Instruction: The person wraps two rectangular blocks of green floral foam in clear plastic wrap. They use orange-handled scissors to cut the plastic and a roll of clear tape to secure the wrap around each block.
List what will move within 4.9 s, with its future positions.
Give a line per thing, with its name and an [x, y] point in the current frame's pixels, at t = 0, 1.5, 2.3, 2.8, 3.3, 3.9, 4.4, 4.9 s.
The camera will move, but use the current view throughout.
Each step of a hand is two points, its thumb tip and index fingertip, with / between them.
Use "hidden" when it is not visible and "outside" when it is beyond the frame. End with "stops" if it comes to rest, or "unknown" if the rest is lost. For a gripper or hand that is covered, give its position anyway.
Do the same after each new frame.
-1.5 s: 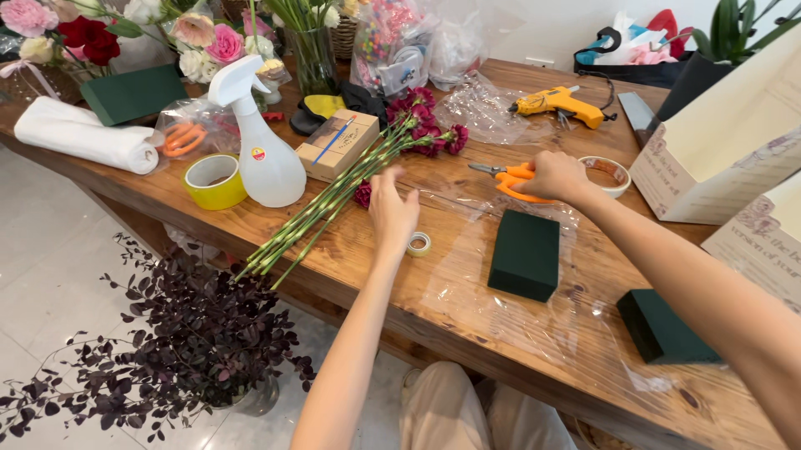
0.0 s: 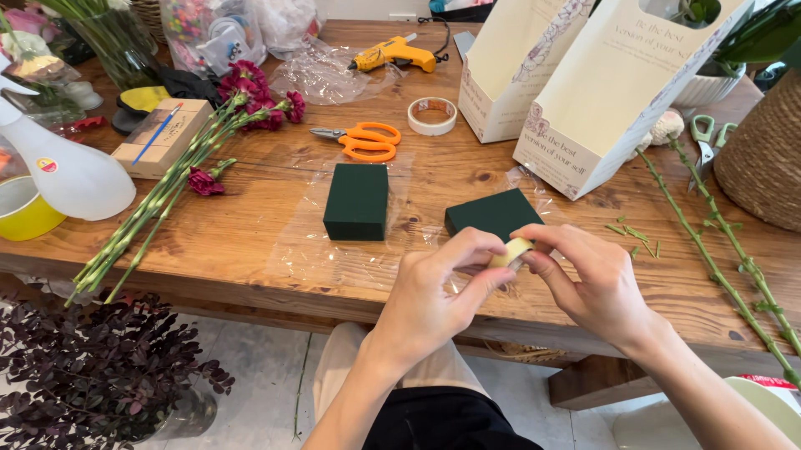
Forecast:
small roll of clear tape: [511, 254] [503, 259] [497, 255] [502, 258] [497, 253] [495, 256] [499, 254] [494, 261]
left hand: [509, 273]/[511, 259] [500, 274]/[496, 258] [488, 266]/[494, 250] [493, 269]/[487, 267] [484, 261]/[483, 260] [481, 262]/[475, 271] [487, 258]/[488, 265] [480, 258]/[484, 262]
right hand: [527, 253]/[519, 235] [519, 257]/[510, 242] [512, 262]/[505, 246] [513, 266]/[504, 255] [510, 263]/[499, 250] [504, 262]/[492, 253] stops

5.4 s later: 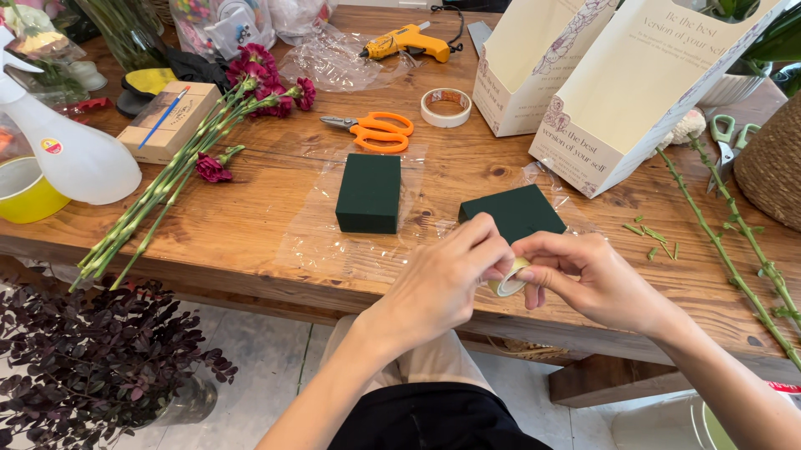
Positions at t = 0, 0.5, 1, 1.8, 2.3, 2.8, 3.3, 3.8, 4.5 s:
small roll of clear tape: [508, 278] [480, 327] [465, 327] [441, 331] stops
green floral foam block: [512, 214] [512, 214] [512, 214] [512, 214] [512, 214] [527, 217] [521, 214] [532, 223] [553, 230]
clear plastic wrap sheet: [514, 214] [514, 214] [514, 214] [514, 214] [528, 228] [543, 222] [539, 229] [544, 237] [555, 243]
left hand: [478, 267]/[492, 273] [464, 292]/[452, 273] [457, 295]/[450, 277] [439, 207]/[455, 191] [485, 174]/[484, 194] [525, 298]/[528, 175] [504, 256]/[510, 162] [514, 261]/[531, 168] [498, 259]/[500, 239]
right hand: [521, 272]/[505, 269] [486, 318]/[468, 344] [472, 327]/[454, 348] [532, 316]/[538, 312] [552, 265]/[565, 264] [534, 245]/[538, 209] [520, 259]/[505, 158] [537, 272]/[522, 185] [553, 271]/[566, 209]

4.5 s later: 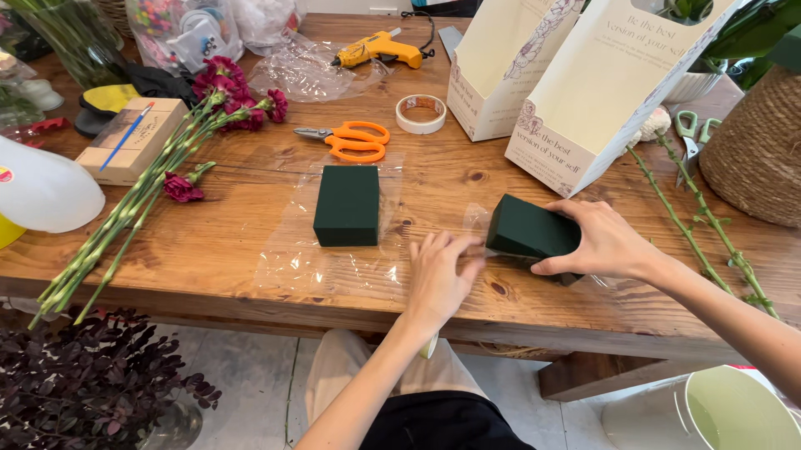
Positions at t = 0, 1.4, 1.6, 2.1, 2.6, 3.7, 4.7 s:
green floral foam block: [534, 235] [530, 245] [530, 245] [531, 246] [533, 245] [536, 247] [539, 251]
clear plastic wrap sheet: [537, 255] [540, 263] [540, 262] [540, 262] [543, 261] [546, 263] [550, 268]
left hand: [482, 265]/[483, 245] [479, 268]/[488, 240] [479, 261]/[488, 240] [487, 249]/[479, 180] [484, 250]/[508, 204] [496, 289]/[486, 242] [482, 266]/[495, 249]
right hand: [536, 274]/[545, 211] [533, 283]/[527, 215] [533, 282]/[527, 215] [535, 283]/[527, 216] [535, 284]/[517, 212] [541, 281]/[492, 224] [541, 279]/[494, 233]

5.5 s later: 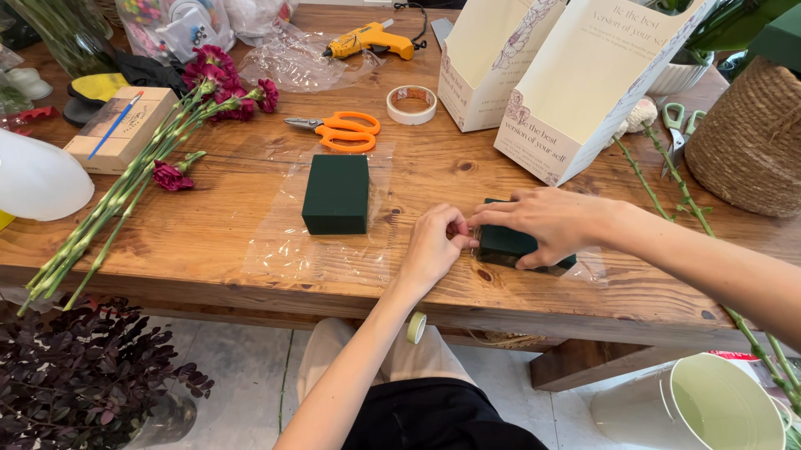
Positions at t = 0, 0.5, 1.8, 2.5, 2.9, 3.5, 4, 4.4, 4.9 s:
small roll of clear tape: [416, 328] [416, 328] [410, 339] [487, 280] [496, 277] [471, 275] [447, 199] [470, 181] [507, 192]
left hand: [477, 243]/[464, 235] [431, 254]/[423, 247] [409, 310]/[410, 311] [505, 278]/[500, 278] [507, 267]/[497, 271] [495, 296]/[466, 278] [455, 226]/[438, 204] [472, 208]/[461, 192] [489, 205]/[502, 204]

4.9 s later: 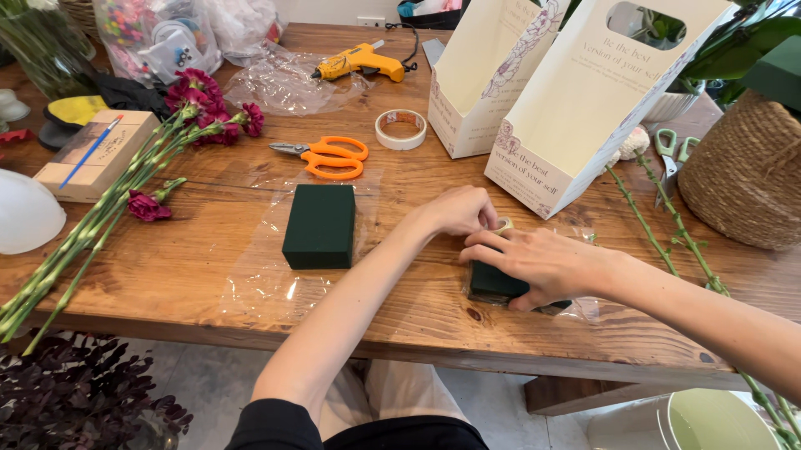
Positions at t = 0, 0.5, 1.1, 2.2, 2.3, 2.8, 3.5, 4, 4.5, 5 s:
small roll of clear tape: [501, 226] [464, 228] hidden hidden hidden [463, 313] stops
green floral foam block: [517, 275] [494, 279] [497, 277] [501, 275] [495, 275] [479, 265] [475, 259] [479, 253] [478, 259] [479, 260]
clear plastic wrap sheet: [526, 289] [494, 292] [497, 290] [499, 285] [491, 286] [475, 274] [472, 270] [476, 269] stops
left hand: [482, 238]/[496, 237] [461, 238]/[469, 236] [499, 230]/[488, 222] [496, 225]/[485, 223] [481, 228]/[469, 220] [536, 301]/[497, 284] [414, 242]/[392, 212] [421, 230]/[413, 213] [405, 278]/[413, 230] [429, 275]/[430, 240]
right hand: [522, 309]/[476, 262] [519, 319]/[458, 271] [517, 315]/[466, 280] [564, 256]/[529, 276] [551, 242]/[523, 264] [452, 186]/[457, 228] [444, 204]/[437, 207] [430, 184]/[433, 220] [421, 199]/[426, 244] [424, 261]/[432, 248]

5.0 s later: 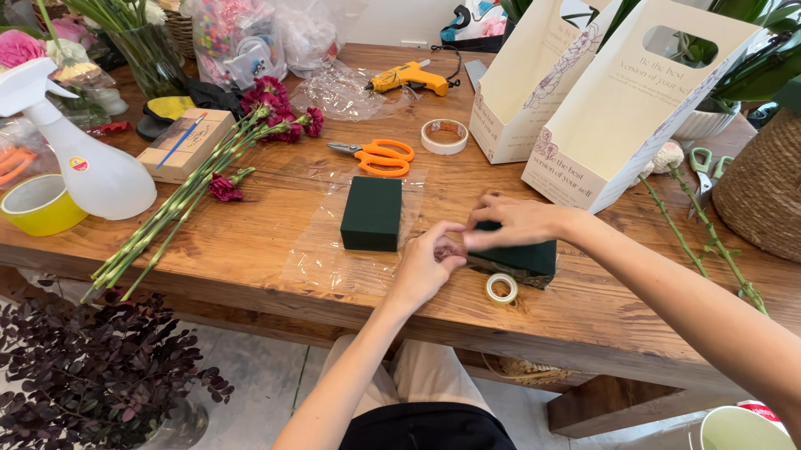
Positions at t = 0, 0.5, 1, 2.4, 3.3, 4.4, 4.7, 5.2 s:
small roll of clear tape: [502, 288] [502, 288] [502, 288] [435, 229] [509, 205] hidden hidden [550, 219]
left hand: [464, 263]/[467, 231] [468, 252]/[467, 234] [465, 246]/[453, 221] [449, 250]/[431, 240] [511, 213]/[505, 205] [612, 299]/[612, 273] [509, 296]/[535, 196] [507, 291]/[515, 221]
right hand: [462, 245]/[468, 239] [481, 270]/[471, 233] [476, 269]/[468, 233] [480, 269]/[471, 246] [481, 273]/[475, 242] [490, 200]/[481, 194] [548, 220]/[533, 219] [555, 228]/[553, 232]

